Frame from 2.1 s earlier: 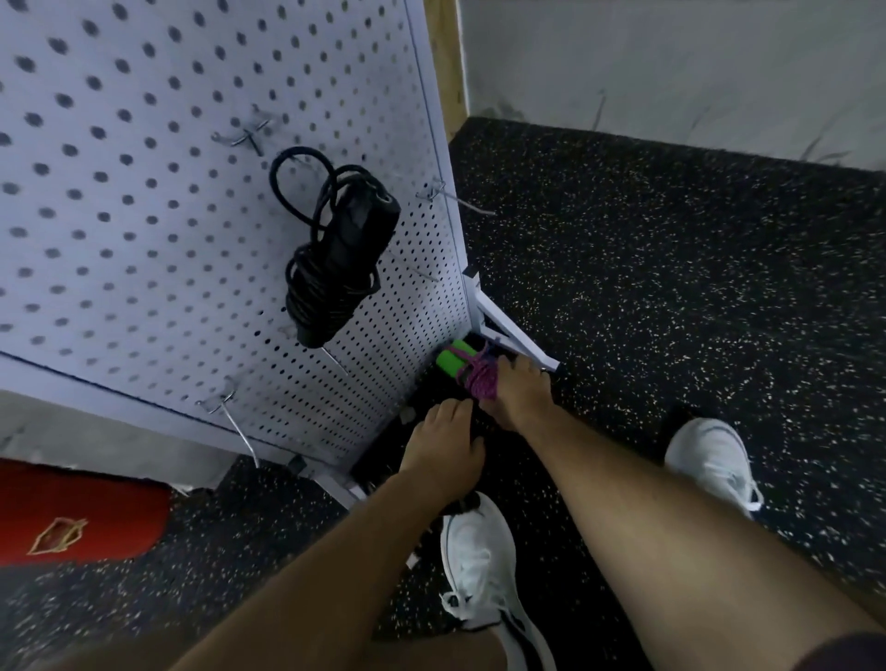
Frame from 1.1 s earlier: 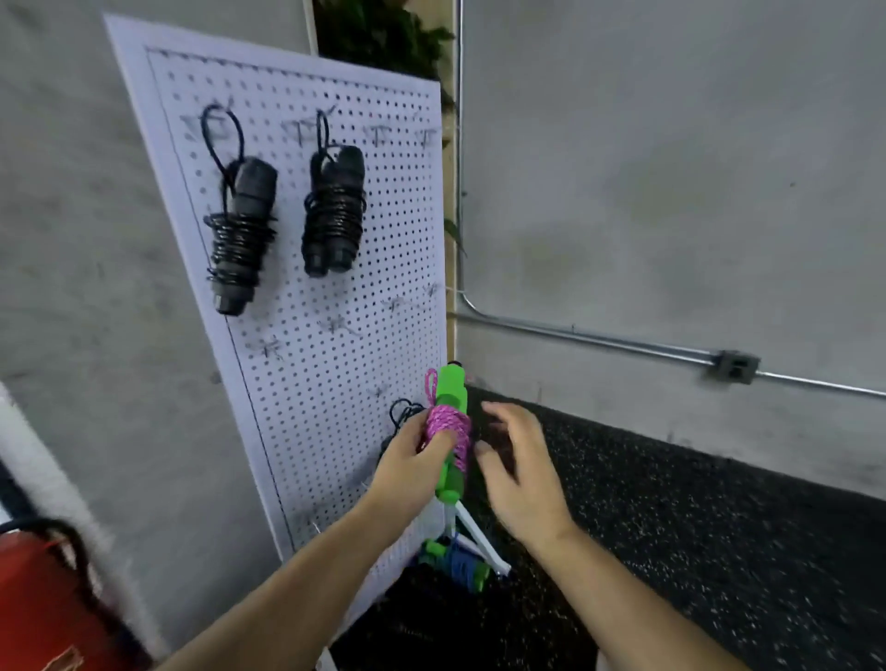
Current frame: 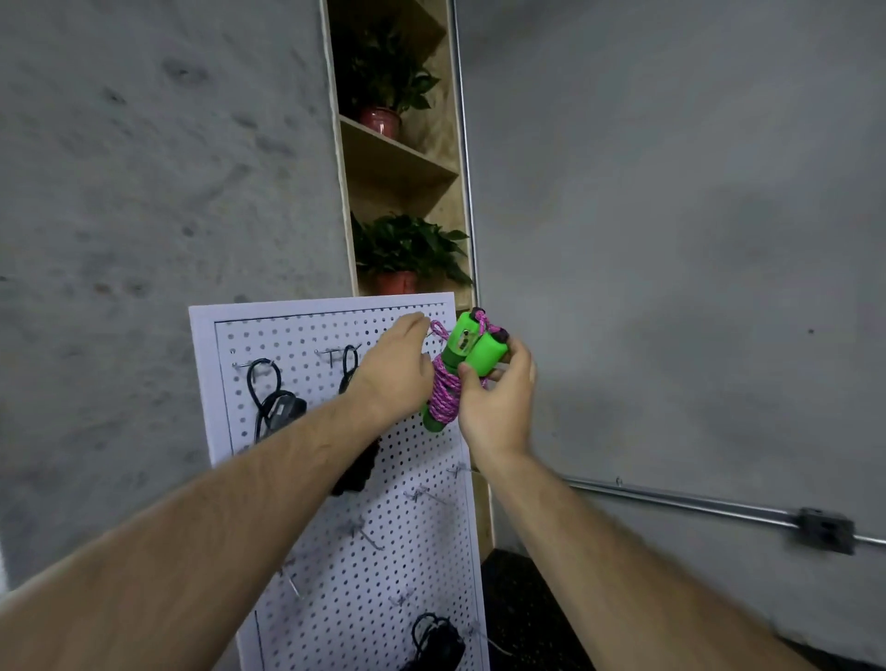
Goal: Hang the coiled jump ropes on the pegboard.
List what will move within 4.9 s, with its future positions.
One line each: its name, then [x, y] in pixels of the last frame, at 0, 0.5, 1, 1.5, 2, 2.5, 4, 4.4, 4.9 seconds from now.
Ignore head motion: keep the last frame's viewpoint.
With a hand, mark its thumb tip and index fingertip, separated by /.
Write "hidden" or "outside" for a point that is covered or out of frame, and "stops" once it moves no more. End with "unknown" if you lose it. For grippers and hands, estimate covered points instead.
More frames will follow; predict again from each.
green-handled jump rope with pink cord: [458, 368] [435, 387] [442, 366] [418, 401] stops
black coiled jump rope: hidden hidden hidden hidden hidden outside [506, 380] [495, 371] [480, 382]
left hand: [423, 353]/[425, 313] [423, 359]/[421, 325] [436, 437]/[441, 392] outside outside outside [504, 410]/[499, 368] [502, 404]/[494, 366] [481, 448]/[480, 403]
right hand: [463, 364]/[494, 335] [440, 389]/[464, 356] [451, 436]/[455, 405] outside outside outside [505, 375]/[515, 360] [497, 367]/[501, 353] [488, 411]/[488, 391]

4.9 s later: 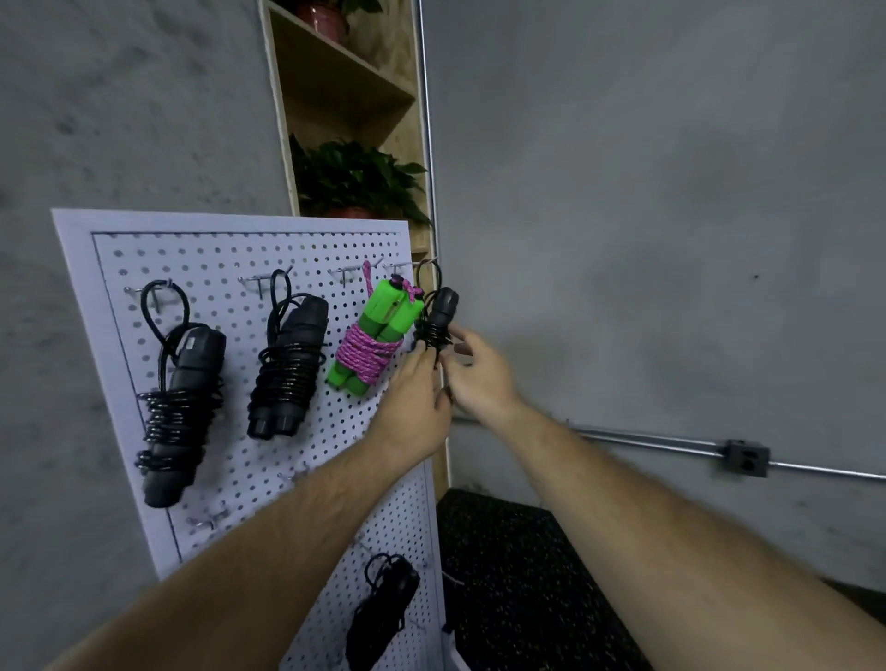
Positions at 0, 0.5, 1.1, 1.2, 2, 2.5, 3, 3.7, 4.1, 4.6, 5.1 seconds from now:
black coiled jump rope: [436, 321] [437, 339] stops
black coiled jump rope: hidden hidden outside outside outside outside outside [217, 664] [234, 646] [228, 661] [228, 661]
left hand: [437, 391]/[435, 344] [431, 668]/[428, 615] outside outside outside outside outside/[263, 670] outside/[199, 639] outside/[200, 646] outside outside
right hand: [444, 352]/[445, 331] [437, 669]/[434, 620] outside outside outside outside outside/[330, 609] [245, 646]/[268, 575] [249, 664]/[255, 593] outside outside

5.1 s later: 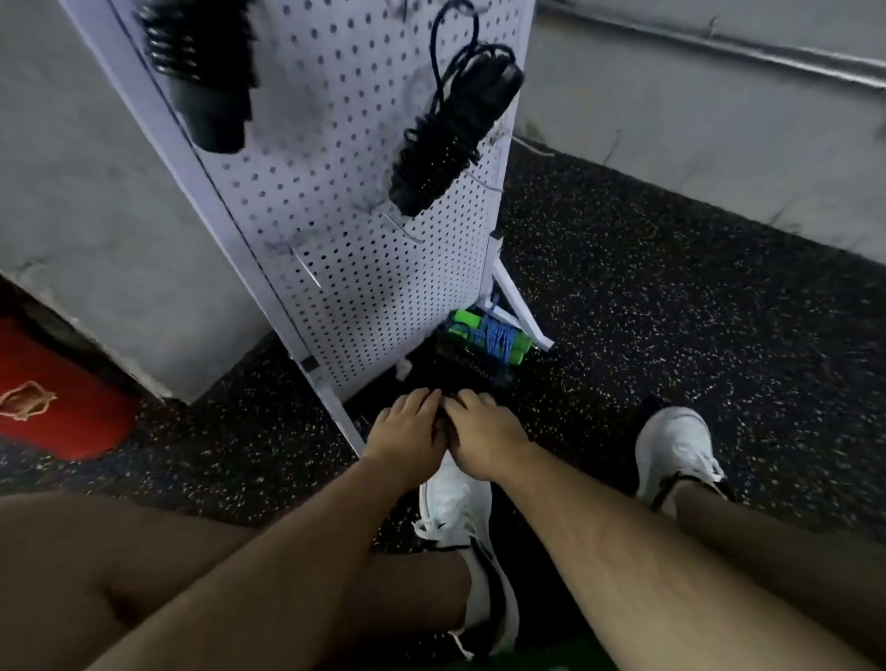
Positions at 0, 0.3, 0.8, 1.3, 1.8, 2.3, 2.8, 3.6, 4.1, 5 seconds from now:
black coiled jump rope: [473, 362] [473, 362] [476, 369] [455, 279] [474, 32] outside outside outside stops
black coiled jump rope: hidden hidden hidden hidden hidden hidden hidden hidden [417, 428] [462, 405]
left hand: [446, 417]/[437, 379] [461, 409]/[450, 374] [467, 402]/[460, 355] [504, 316]/[454, 289] [539, 36]/outside outside outside [450, 409]/[431, 347] [425, 432]/[403, 414] [464, 440]/[451, 393]
right hand: [450, 428]/[445, 390] [473, 384]/[484, 342] [481, 391]/[502, 346] [510, 399]/[476, 270] outside outside outside [447, 403]/[437, 354] [426, 427]/[421, 406] [479, 410]/[485, 379]

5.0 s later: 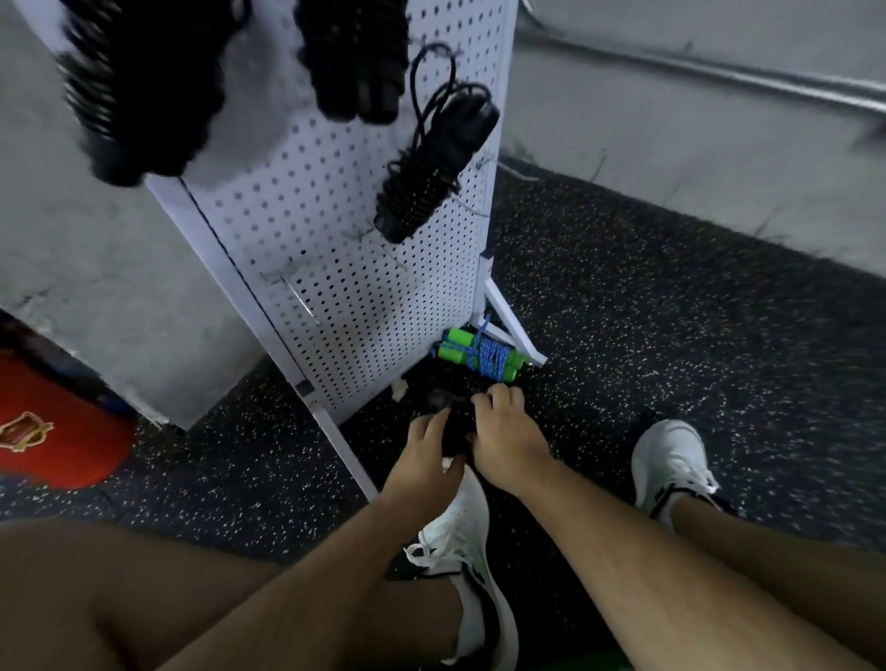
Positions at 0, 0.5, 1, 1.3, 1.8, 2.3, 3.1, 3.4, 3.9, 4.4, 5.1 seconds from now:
black coiled jump rope: [458, 422] [539, 325] outside outside outside outside outside outside stops
black coiled jump rope: hidden hidden hidden hidden hidden hidden hidden hidden hidden [433, 440] [475, 340]
left hand: [460, 459]/[447, 411] [582, 370]/[555, 327] [616, 83]/outside outside outside outside outside [509, 37]/outside [427, 435]/[413, 394] [434, 464]/[416, 421] [474, 373]/[470, 339]
right hand: [475, 428]/[480, 396] [538, 420]/[562, 328] outside outside outside outside outside outside [459, 450]/[442, 391] [447, 469]/[443, 426] [500, 354]/[509, 345]

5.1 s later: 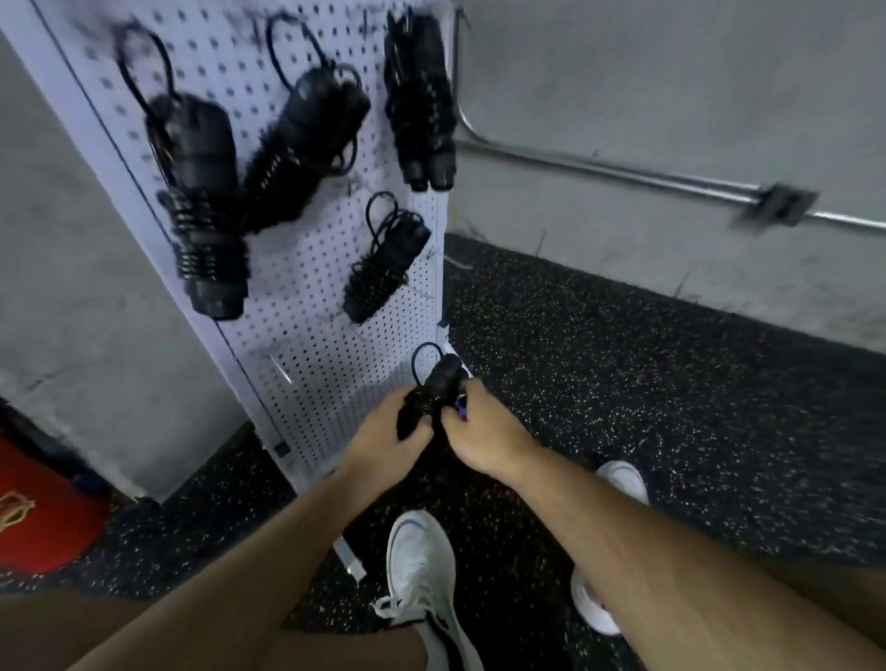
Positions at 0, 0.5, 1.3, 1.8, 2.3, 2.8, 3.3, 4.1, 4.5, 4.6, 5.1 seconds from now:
black coiled jump rope: [431, 394] [544, 176] [502, 77] [469, 109] stops
green-handled jump rope with blue cord: [447, 404] [447, 404] [447, 404] [447, 404] [447, 404] [438, 407] [411, 426] [311, 451] [319, 433] [316, 421] [314, 423]
left hand: [427, 421]/[424, 393] [546, 199]/[525, 148] [494, 133]/[501, 97] [486, 308]/[488, 260] [452, 430]/[449, 399] [433, 426]/[427, 408] [394, 403]/[397, 421] [292, 399]/[291, 403] [279, 401]/[282, 385] [281, 396]/[282, 387] [337, 445]/[335, 436]
right hand: [446, 403]/[454, 396] [549, 176]/[573, 152] [504, 101]/[509, 75] [501, 301]/[487, 276] [457, 435]/[454, 403] [452, 430]/[465, 403] [405, 438]/[422, 424] [303, 390]/[303, 395] [308, 378]/[299, 376] [306, 378]/[293, 370] [358, 430]/[351, 404]

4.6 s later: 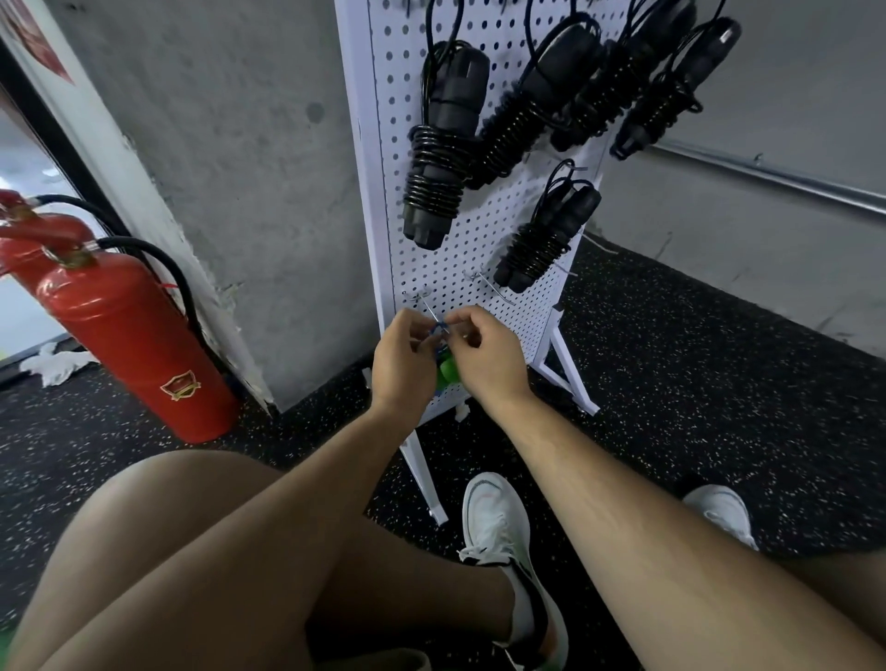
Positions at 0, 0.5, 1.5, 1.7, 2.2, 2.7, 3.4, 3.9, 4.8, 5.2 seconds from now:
green-handled jump rope with blue cord: [446, 374] [440, 375] [425, 377] stops
black coiled jump rope: hidden hidden [504, 442] [498, 448] [503, 437] [543, 394] [506, 341] [496, 348] [466, 346] [466, 346]
left hand: [427, 343]/[434, 334] [466, 398]/[463, 390] [503, 468]/[501, 443] [496, 464]/[491, 438] [513, 459]/[498, 432] [525, 439]/[532, 396] [504, 374]/[497, 332] [487, 404]/[475, 354] [521, 439]/[513, 414] [520, 438]/[512, 416]
right hand: [453, 331]/[444, 322] [489, 389]/[482, 365] [512, 448]/[516, 428] [499, 448]/[510, 440] [521, 443]/[512, 434] [545, 396]/[576, 372] [505, 349]/[532, 315] [498, 383]/[515, 339] [523, 440]/[532, 405] [520, 446]/[550, 439]

